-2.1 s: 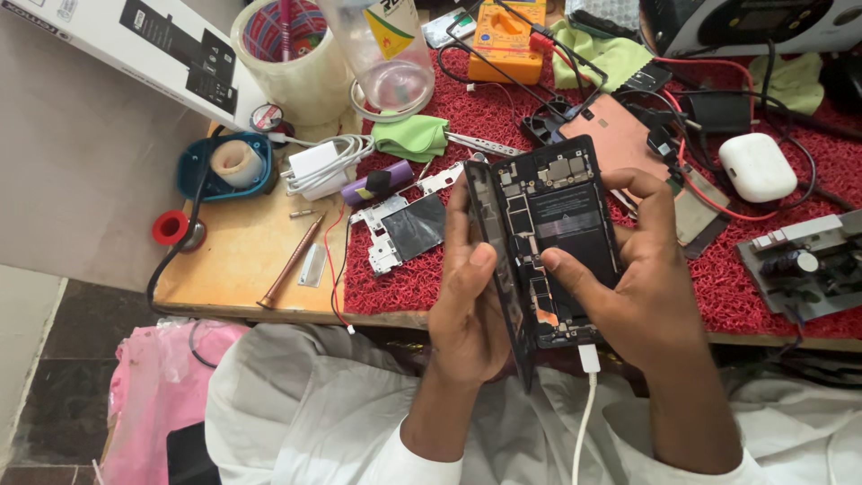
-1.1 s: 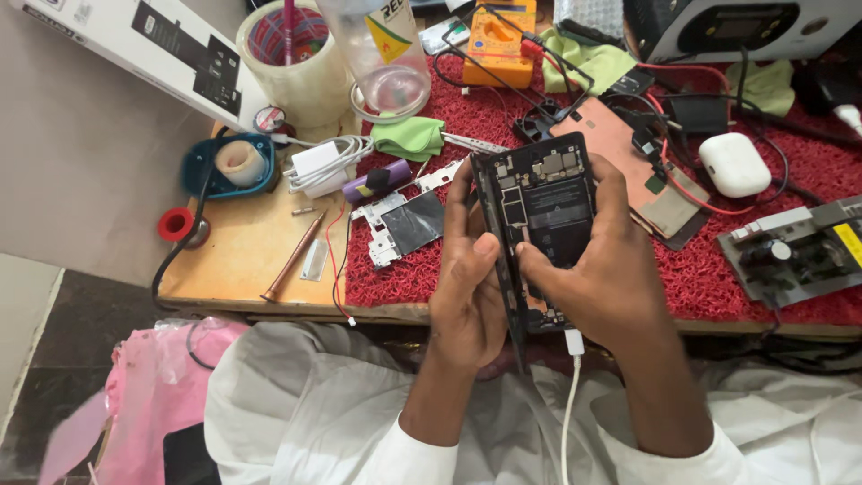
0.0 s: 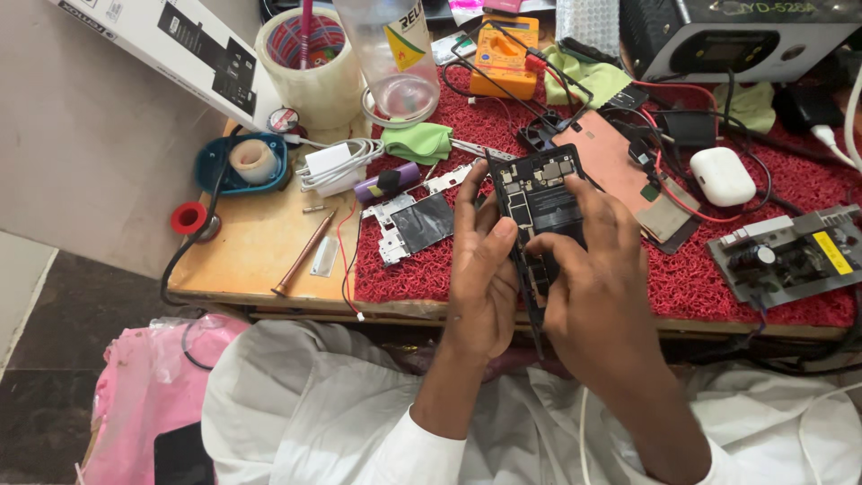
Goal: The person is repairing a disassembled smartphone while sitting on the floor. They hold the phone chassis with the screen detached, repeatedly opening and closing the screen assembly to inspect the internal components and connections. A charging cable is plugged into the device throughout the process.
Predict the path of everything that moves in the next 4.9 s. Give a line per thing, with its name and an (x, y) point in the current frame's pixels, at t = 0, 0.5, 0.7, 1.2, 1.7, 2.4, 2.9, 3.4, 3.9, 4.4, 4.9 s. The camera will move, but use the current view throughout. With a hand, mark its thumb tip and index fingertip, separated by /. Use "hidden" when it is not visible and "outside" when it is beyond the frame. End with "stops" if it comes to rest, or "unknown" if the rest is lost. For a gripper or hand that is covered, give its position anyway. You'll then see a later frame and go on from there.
opened black smartphone with hinged screen: (544, 234) (547, 236) (549, 236) (550, 236) (552, 235) (553, 234) (551, 235) (563, 242) (550, 239) stops
white charging cable: (583, 411) (583, 423) (583, 426) (585, 416) (586, 421) (585, 414) (582, 415) (590, 398) (589, 386) stops
left hand: (505, 225)/(485, 160) (511, 230)/(492, 162) (513, 230)/(493, 163) (514, 228)/(493, 162) (518, 224)/(494, 159) (520, 225)/(498, 157) (521, 226)/(497, 158) (521, 226)/(498, 160) (511, 202)/(504, 165) (501, 203)/(508, 166) (486, 207)/(520, 191)
right hand: (563, 276)/(542, 243) (564, 273)/(548, 251) (567, 268)/(548, 250) (552, 250)/(542, 246) (553, 247)/(542, 244) (554, 250)/(544, 243) (551, 249)/(541, 246) (601, 244)/(600, 222) (598, 231)/(597, 193) (592, 243)/(604, 185) (618, 248)/(593, 231)

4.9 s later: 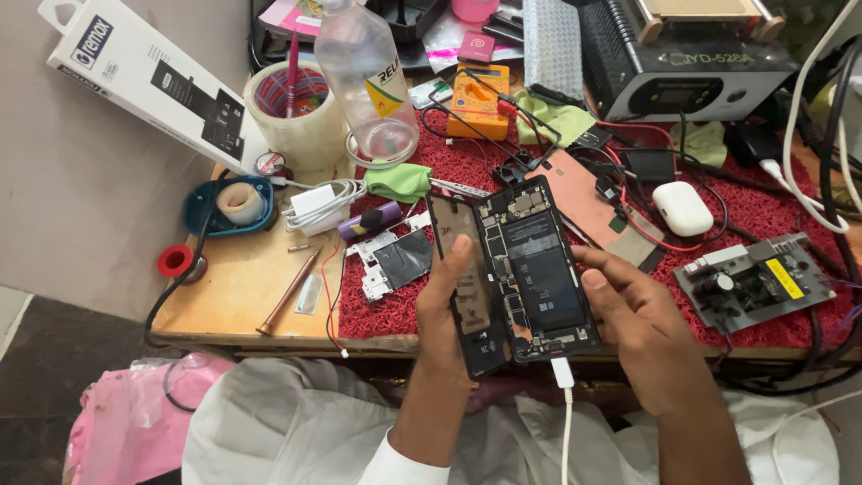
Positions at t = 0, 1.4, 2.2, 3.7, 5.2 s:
opened black smartphone with hinged screen: (521, 275) (527, 236) (527, 240) (532, 246) (523, 258)
white charging cable: (567, 420) (545, 405) (555, 416) (555, 418) (551, 427)
left hand: (462, 244)/(493, 227) (581, 219)/(470, 168) (576, 230)/(481, 168) (561, 243)/(472, 169) (540, 225)/(474, 181)
right hand: (590, 278)/(567, 261) (578, 282)/(554, 236) (584, 300)/(555, 261) (571, 305)/(554, 258) (555, 312)/(542, 256)

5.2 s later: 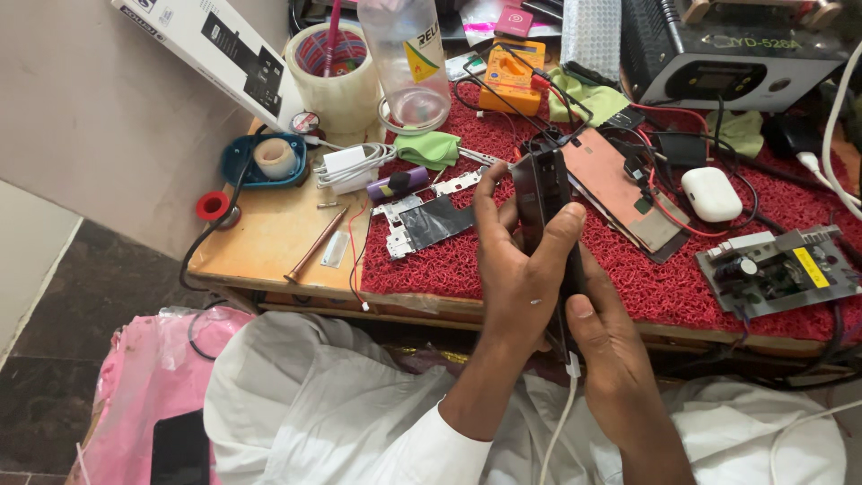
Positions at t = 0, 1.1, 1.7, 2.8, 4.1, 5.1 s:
opened black smartphone with hinged screen: (551, 242) (556, 243) (557, 243) (558, 243) (590, 278) (605, 288)
white charging cable: (566, 411) (570, 412) (570, 413) (570, 413) (587, 433) (596, 445)
left hand: (573, 209)/(508, 162) (588, 228)/(502, 161) (591, 226)/(504, 159) (593, 227)/(509, 160) (559, 223)/(557, 185) (571, 265)/(561, 204)
right hand: (580, 298)/(570, 243) (585, 297)/(570, 248) (592, 295)/(577, 245) (594, 295)/(574, 245) (602, 297)/(584, 269) (579, 285)/(591, 259)

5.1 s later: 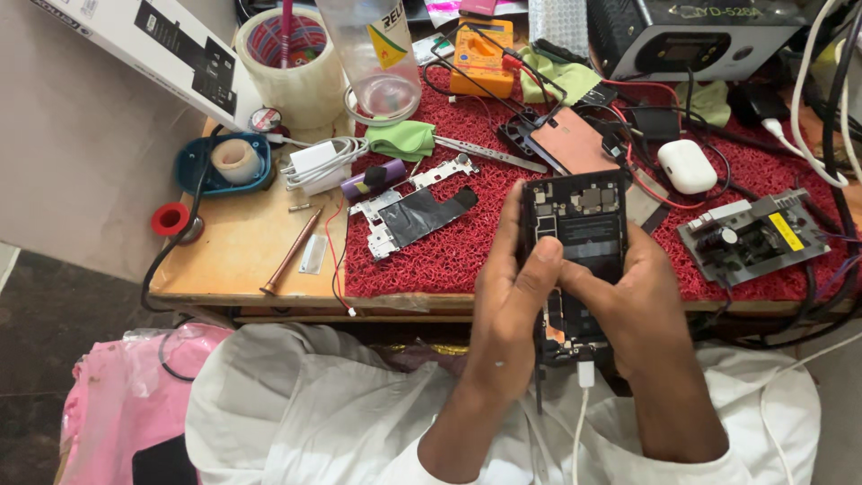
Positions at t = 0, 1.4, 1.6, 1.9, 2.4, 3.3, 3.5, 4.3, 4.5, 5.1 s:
opened black smartphone with hinged screen: (578, 265) (582, 226) (589, 223) (603, 212) (588, 219) (574, 234) (571, 233) (565, 229) stops
white charging cable: (580, 420) (658, 371) (682, 365) (699, 358) (679, 363) (658, 371) (655, 371) (644, 372) stops
left hand: (544, 246)/(530, 185) (499, 187)/(553, 166) (525, 178)/(553, 155) (542, 172)/(559, 147) (499, 191)/(555, 164) (481, 202)/(533, 176) stops
right hand: (553, 265)/(563, 238) (569, 223)/(567, 184) (593, 212)/(578, 180) (604, 199)/(589, 177) (585, 212)/(578, 180) (561, 227)/(561, 192) (559, 226)/(558, 192) (546, 226)/(550, 197) stops

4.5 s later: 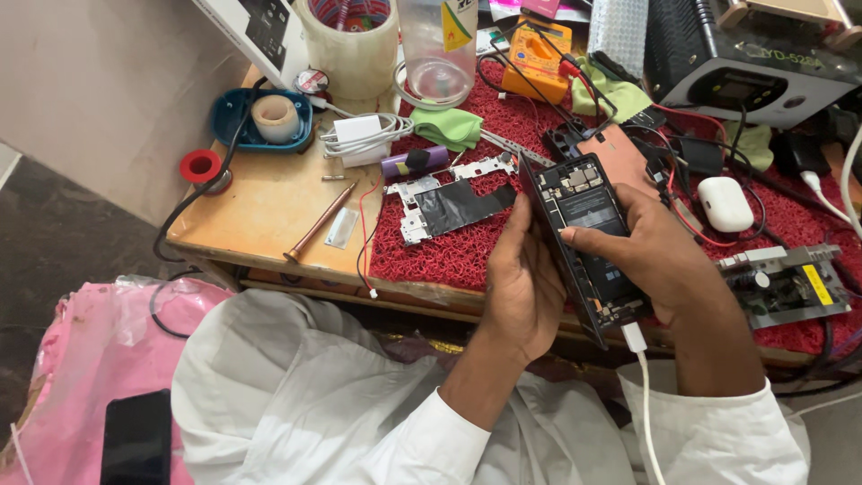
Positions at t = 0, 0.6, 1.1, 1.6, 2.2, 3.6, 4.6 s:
opened black smartphone with hinged screen: (587, 245) (587, 244) (575, 243) (575, 245) (572, 245) (568, 251) (588, 238)
white charging cable: (645, 397) (644, 396) (646, 394) (648, 397) (646, 397) (628, 408) (642, 390)
left hand: (515, 200)/(562, 187) (513, 199)/(562, 186) (509, 196)/(554, 199) (511, 198)/(553, 198) (508, 197)/(554, 205) (491, 201)/(573, 195) (511, 190)/(571, 180)
right hand: (567, 237)/(573, 213) (565, 234)/(574, 210) (543, 196)/(604, 185) (546, 200)/(607, 194) (542, 202)/(605, 196) (609, 248)/(622, 206) (632, 243)/(628, 207)

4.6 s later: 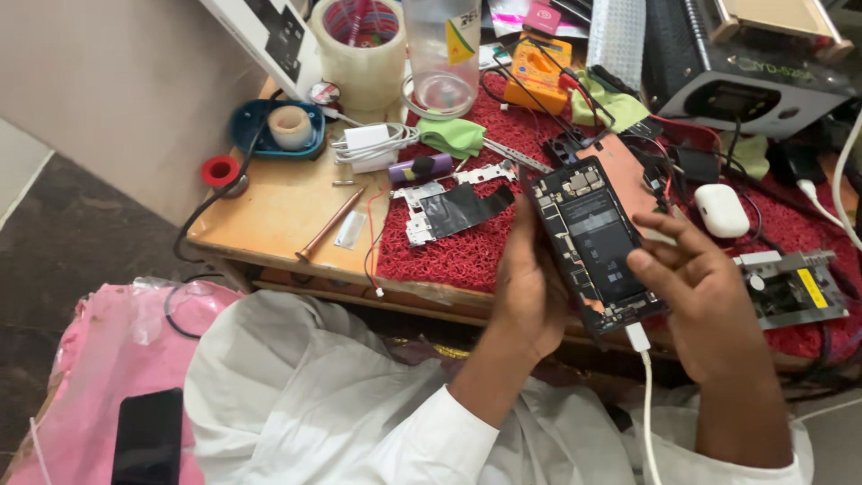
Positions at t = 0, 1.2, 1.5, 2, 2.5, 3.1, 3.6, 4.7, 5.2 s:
opened black smartphone with hinged screen: (593, 247) (591, 232) (586, 243) (574, 253) (563, 263) (540, 274) (534, 277) hidden (519, 203)
white charging cable: (648, 397) (654, 400) (642, 423) (637, 408) (630, 417) (617, 433) (606, 423) hidden hidden
left hand: (517, 199)/(575, 190) (535, 199)/(557, 178) (510, 200)/(563, 185) (484, 211)/(564, 194) (472, 215)/(552, 205) (443, 239)/(517, 223) (439, 245)/(516, 229) unknown
right hand: (636, 252)/(632, 216) (619, 306)/(622, 262) (578, 338)/(599, 271) (614, 340)/(644, 241) (658, 299)/(628, 268) (652, 311)/(618, 274) (636, 310)/(605, 277) unknown

